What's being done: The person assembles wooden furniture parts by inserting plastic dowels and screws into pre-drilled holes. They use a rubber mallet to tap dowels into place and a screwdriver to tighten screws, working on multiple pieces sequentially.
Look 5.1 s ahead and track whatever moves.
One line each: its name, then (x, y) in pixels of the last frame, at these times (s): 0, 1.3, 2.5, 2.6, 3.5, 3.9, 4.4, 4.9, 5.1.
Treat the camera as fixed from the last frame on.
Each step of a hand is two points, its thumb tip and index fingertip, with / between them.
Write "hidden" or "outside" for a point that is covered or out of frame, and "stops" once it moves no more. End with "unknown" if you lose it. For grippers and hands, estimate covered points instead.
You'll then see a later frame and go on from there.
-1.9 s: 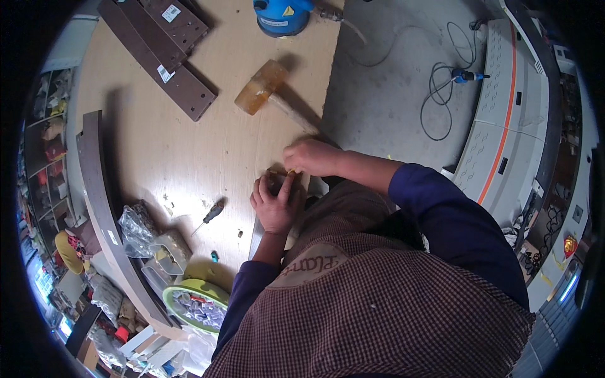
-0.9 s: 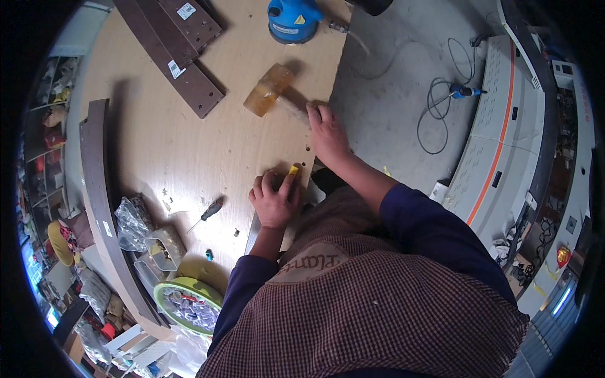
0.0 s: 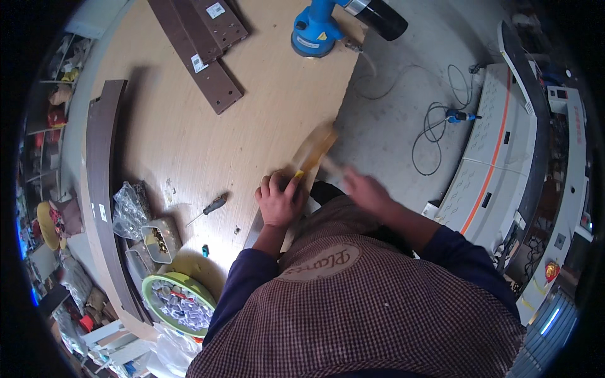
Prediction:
rubber mallet with wooden handle: (326, 161) (333, 150) (294, 161) (291, 155) (274, 101) stops
black-handled screwdriver: (210, 208) (210, 208) (210, 208) (210, 208) (218, 186) (293, 157) (285, 149) (281, 154) (279, 156)
long brown wooden plank: (255, 233) (249, 254) (243, 264) (244, 264) (236, 263) stops
left hand: (300, 192)/(296, 178) (299, 195)/(278, 176) (295, 206)/(262, 188) (295, 207)/(262, 189) (239, 222)/(233, 220) (190, 253)/(193, 248) (135, 222)/(136, 218) (145, 207)/(140, 210) (141, 203)/(139, 207)
right hand: (343, 184)/(346, 170) (348, 167)/(350, 156) (316, 172)/(310, 152) (315, 166)/(308, 146) (241, 181)/(228, 173) (313, 164)/(304, 153) (296, 158)/(306, 154) (288, 167)/(301, 162) (285, 168)/(298, 162)

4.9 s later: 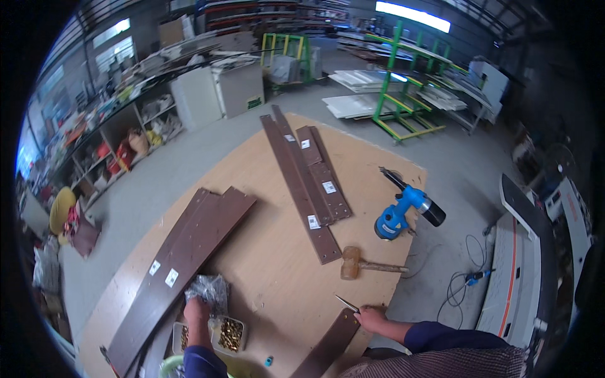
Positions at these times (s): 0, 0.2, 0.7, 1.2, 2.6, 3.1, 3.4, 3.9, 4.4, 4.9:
black-handled screwdriver: (351, 305) (350, 306) (345, 305) (345, 304) (352, 343) (364, 330) (356, 324) (348, 315) stops
long brown wooden plank: (315, 364) (315, 364) (315, 364) (315, 364) (315, 364) (315, 364) (315, 364) outside stops
left hand: (210, 303)/(201, 303) (208, 299)/(203, 300) (194, 298)/(193, 298) (289, 347)/(293, 347) (319, 336)/(326, 335) (339, 319)/(349, 320) (343, 321)/(350, 322) (332, 354)/(331, 350) stops
right hand: (354, 316)/(363, 314) (352, 316)/(360, 314) (348, 315)/(355, 314) (349, 313)/(356, 314) (368, 352)/(360, 344) (378, 344)/(370, 333) (370, 340)/(364, 329) (363, 316)/(361, 315) (368, 324)/(366, 322) (355, 314)/(356, 312)

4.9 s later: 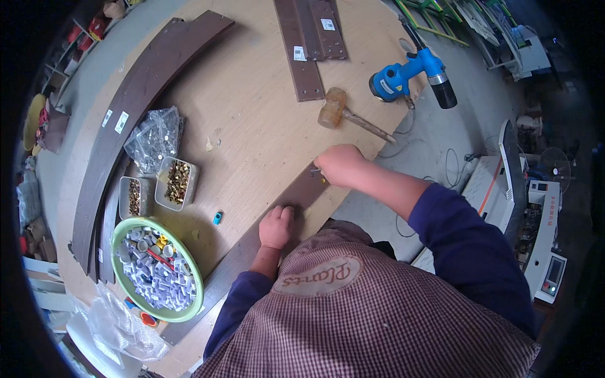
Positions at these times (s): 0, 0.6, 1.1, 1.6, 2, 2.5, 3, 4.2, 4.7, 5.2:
black-handled screwdriver: (318, 171) (322, 232) (311, 235) (342, 214) (343, 212) (337, 211) (337, 194) (330, 180) (281, 131) (255, 91)
long brown wooden plank: (243, 252) (245, 237) (245, 237) (245, 237) (245, 237) (245, 237) (245, 237) (241, 254) stops
left hand: (291, 215)/(289, 211) (279, 211)/(279, 207) (275, 210)/(276, 199) (290, 193)/(294, 194) (297, 189)/(304, 185) (298, 190)/(302, 198) (314, 181)/(324, 184) (284, 218)/(281, 198) (288, 219)/(278, 198) (277, 224)/(263, 208)
right hand: (327, 171)/(328, 169) (329, 242)/(325, 232) (327, 249)/(320, 236) (351, 233)/(351, 216) (353, 233)/(352, 214) (350, 230)/(346, 213) (343, 221)/(342, 208) (342, 181)/(341, 177) (306, 150)/(299, 131) (321, 184)/(328, 174)

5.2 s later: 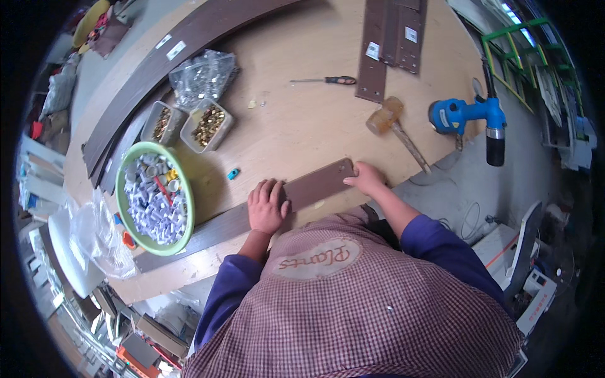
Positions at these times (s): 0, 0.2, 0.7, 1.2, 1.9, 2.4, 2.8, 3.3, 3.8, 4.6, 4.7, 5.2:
long brown wooden plank: (243, 217) (240, 218) (212, 232) (217, 243) (237, 231) (242, 232) (251, 228) (241, 236) (241, 236) (239, 228) (247, 223) (269, 212)
left hand: (287, 202)/(280, 182) (291, 203)/(281, 181) (264, 225)/(234, 206) (265, 222)/(252, 215) (221, 245)/(218, 249) (217, 161)/(214, 155) (221, 122)/(218, 118) (219, 127)/(222, 125) (221, 201)/(222, 196) (208, 244)/(202, 249) (209, 243)/(202, 246) (204, 246)/(196, 244)
right hand: (345, 183)/(355, 177) (347, 180)/(358, 173) (332, 197)/(314, 166) (352, 180)/(358, 173) (358, 162)/(364, 159) (360, 163)/(358, 156) (363, 176)/(360, 172) (335, 180)/(333, 176) (335, 191)/(333, 188) (327, 180)/(332, 180) (326, 182)/(331, 181) (314, 188)/(319, 184)

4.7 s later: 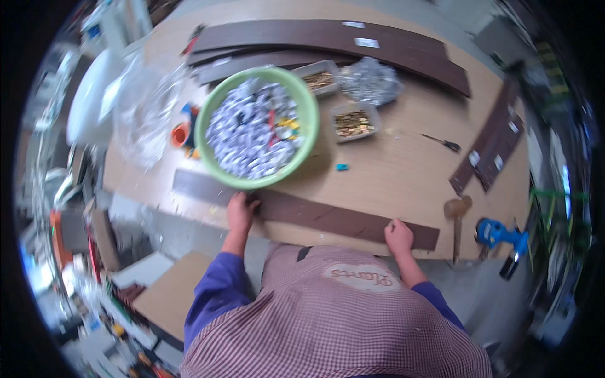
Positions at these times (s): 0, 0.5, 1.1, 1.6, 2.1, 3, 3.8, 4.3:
long brown wooden plank: (304, 212) (319, 217) (313, 200) (314, 195) (314, 195) (314, 195) (322, 214) (318, 214)
blue pneumatic rivet gun: (507, 237) (507, 237) (507, 237) (508, 237) (507, 253) (326, 256) (264, 239) (270, 227)
left hand: (255, 203)/(247, 200) (243, 202)/(235, 193) (294, 213)/(283, 195) (288, 207)/(273, 187) (296, 210)/(278, 188) (259, 207)/(245, 177) (270, 224)/(262, 190) (269, 223)/(263, 190)
right hand: (390, 225)/(393, 226) (380, 222)/(383, 223) (411, 208)/(416, 205) (499, 221)/(497, 221) (496, 235)/(498, 233) (324, 252)/(325, 247) (284, 248)/(286, 225) (276, 230)/(285, 220)

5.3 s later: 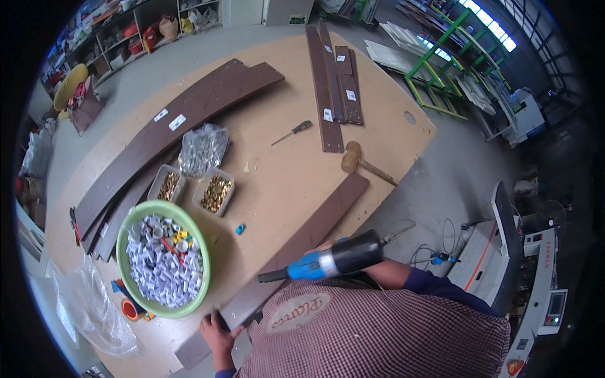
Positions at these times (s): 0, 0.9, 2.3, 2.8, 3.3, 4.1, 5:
long brown wooden plank: (281, 262) (299, 266) (182, 133) (209, 103) stops
blue pneumatic rivet gun: (326, 264) (401, 132) (403, 121) stops
long brown wooden plank: (331, 70) (331, 70) (331, 70) (331, 70) (329, 66) (313, 134) (300, 167)
left hand: (245, 329)/(214, 312) (261, 364)/(249, 353) (269, 249)/(265, 241) (258, 240)/(255, 238) (254, 239)/(251, 238) (289, 235)/(265, 218) (264, 303)/(258, 302)
right hand: (319, 273)/(305, 266) (392, 129)/(393, 127) (232, 93)/(241, 90) (296, 108)/(306, 96) (329, 118)/(336, 115) (291, 254)/(288, 252) (288, 198)/(283, 203)

